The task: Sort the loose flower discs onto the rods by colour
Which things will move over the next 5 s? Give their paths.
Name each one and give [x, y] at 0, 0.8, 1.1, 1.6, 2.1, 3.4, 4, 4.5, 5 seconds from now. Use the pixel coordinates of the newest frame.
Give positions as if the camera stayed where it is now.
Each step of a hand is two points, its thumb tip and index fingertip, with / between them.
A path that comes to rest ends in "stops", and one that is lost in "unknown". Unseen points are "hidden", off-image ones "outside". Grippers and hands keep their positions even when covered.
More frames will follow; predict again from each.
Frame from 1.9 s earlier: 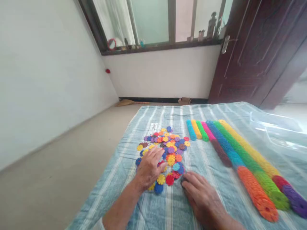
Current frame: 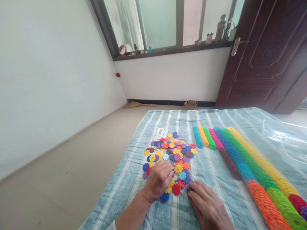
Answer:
left hand: [172, 170]/[175, 174] [164, 163]/[169, 161] [147, 154]/[150, 151] [151, 150]/[150, 150] [154, 149]/[154, 150] [235, 169]/[237, 171] [230, 170]/[235, 171] [198, 156]/[199, 160] [165, 150]/[166, 154]
right hand: [196, 198]/[188, 196] [195, 198]/[187, 197] [195, 198]/[187, 196] [193, 195]/[187, 198] [191, 193]/[188, 199] [185, 193]/[178, 177] [189, 191]/[179, 178] [192, 195]/[187, 198] [191, 195]/[187, 200]

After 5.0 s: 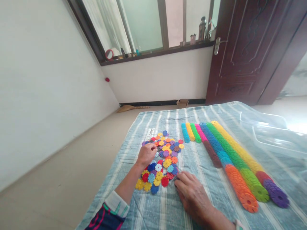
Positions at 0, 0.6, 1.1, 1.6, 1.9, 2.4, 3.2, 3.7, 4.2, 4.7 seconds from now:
brown flower disc: [177, 150] [178, 149] [203, 157] [212, 163] [218, 166] stops
left hand: [155, 149]/[156, 153] [176, 150]/[176, 149] [201, 157]/[201, 159] [217, 159]/[219, 162] [202, 151]/[203, 155] [143, 160]/[145, 162] [159, 154]/[156, 147] [149, 152]/[151, 151] [161, 157]/[164, 153] [150, 154]/[153, 155]
right hand: [179, 186]/[175, 191] [177, 185]/[176, 189] [175, 185]/[175, 186] [174, 185]/[167, 174] [176, 184]/[173, 184] [179, 187]/[175, 191] stops

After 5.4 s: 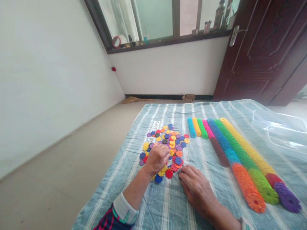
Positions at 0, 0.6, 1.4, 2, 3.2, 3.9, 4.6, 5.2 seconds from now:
left hand: [169, 154]/[170, 156] [167, 152]/[171, 151] [161, 149]/[167, 146] [161, 147]/[164, 146] [157, 144]/[159, 145] [158, 145]/[160, 146] [157, 145]/[160, 146] [164, 142]/[164, 142]
right hand: [182, 178]/[178, 180] [182, 177]/[178, 181] [182, 178]/[178, 182] [185, 177]/[180, 178] [184, 178]/[181, 174] [183, 179]/[182, 177] stops

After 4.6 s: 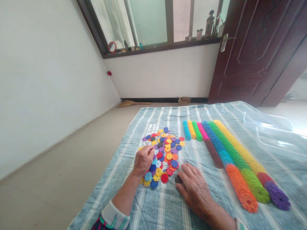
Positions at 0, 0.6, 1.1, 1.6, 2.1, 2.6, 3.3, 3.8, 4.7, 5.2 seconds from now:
black flower disc: [160, 145] [159, 143] [159, 145] [160, 143] [159, 144] [160, 142] [160, 141] [160, 141] [158, 139] [177, 171]
left hand: [153, 149]/[156, 150] [160, 146]/[160, 146] [156, 146]/[154, 148] [160, 146]/[161, 145] [160, 148]/[159, 145] [154, 146]/[153, 147] [159, 144]/[160, 141] [157, 145]/[157, 144] [159, 143]/[160, 143] [176, 170]/[176, 170]

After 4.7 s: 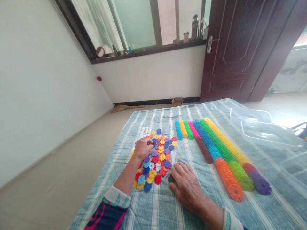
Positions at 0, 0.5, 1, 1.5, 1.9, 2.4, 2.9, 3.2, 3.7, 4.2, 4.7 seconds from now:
black flower disc: [171, 179] [171, 176] [172, 173] [185, 144] [192, 136] stops
black flower disc: [150, 142] [169, 172] [172, 173] [186, 144] [192, 136] [192, 136] [192, 138] [192, 138] [192, 138] [192, 138] hidden
black flower disc: hidden hidden [154, 141] [154, 141] [154, 141] [154, 141] [154, 141] [154, 141] [152, 145] [152, 144] [192, 136]
left hand: [152, 146]/[153, 146] [169, 171]/[169, 171] [173, 174]/[173, 173] [182, 145]/[185, 145] [189, 136]/[192, 136] [188, 135]/[191, 135] [160, 142]/[162, 144] [146, 145]/[148, 147] [152, 146]/[151, 144] [150, 144]/[149, 146] [189, 138]/[190, 140]
right hand: [171, 183]/[171, 181] [171, 179]/[170, 177] [170, 177]/[169, 172] [188, 186]/[184, 188] [185, 185]/[186, 190] [185, 184]/[186, 190] [186, 183]/[188, 192] [187, 185]/[187, 193] [187, 185]/[187, 193] [186, 183]/[189, 192] [184, 183]/[187, 188]

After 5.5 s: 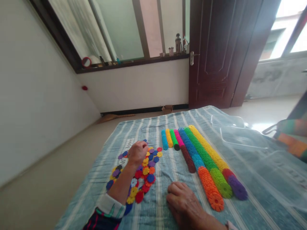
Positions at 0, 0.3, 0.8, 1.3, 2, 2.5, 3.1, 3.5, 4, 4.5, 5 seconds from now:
black flower disc: [137, 158] [137, 158] [136, 159] [158, 152] [178, 148] [178, 149] [178, 149] [178, 149] [178, 149] hidden hidden
black flower disc: [131, 154] [131, 154] [131, 154] [131, 154] [131, 154] [138, 158] [137, 157] [135, 155] [174, 149] [178, 148] [178, 147]
left hand: [147, 147]/[148, 149] [130, 158]/[131, 161] [134, 162]/[133, 162] [155, 152]/[156, 154] [172, 147]/[174, 147] [135, 159]/[141, 156] [139, 161]/[140, 160] [133, 156]/[132, 159] [172, 151]/[172, 153] [175, 149]/[175, 150] [175, 150]/[175, 147]

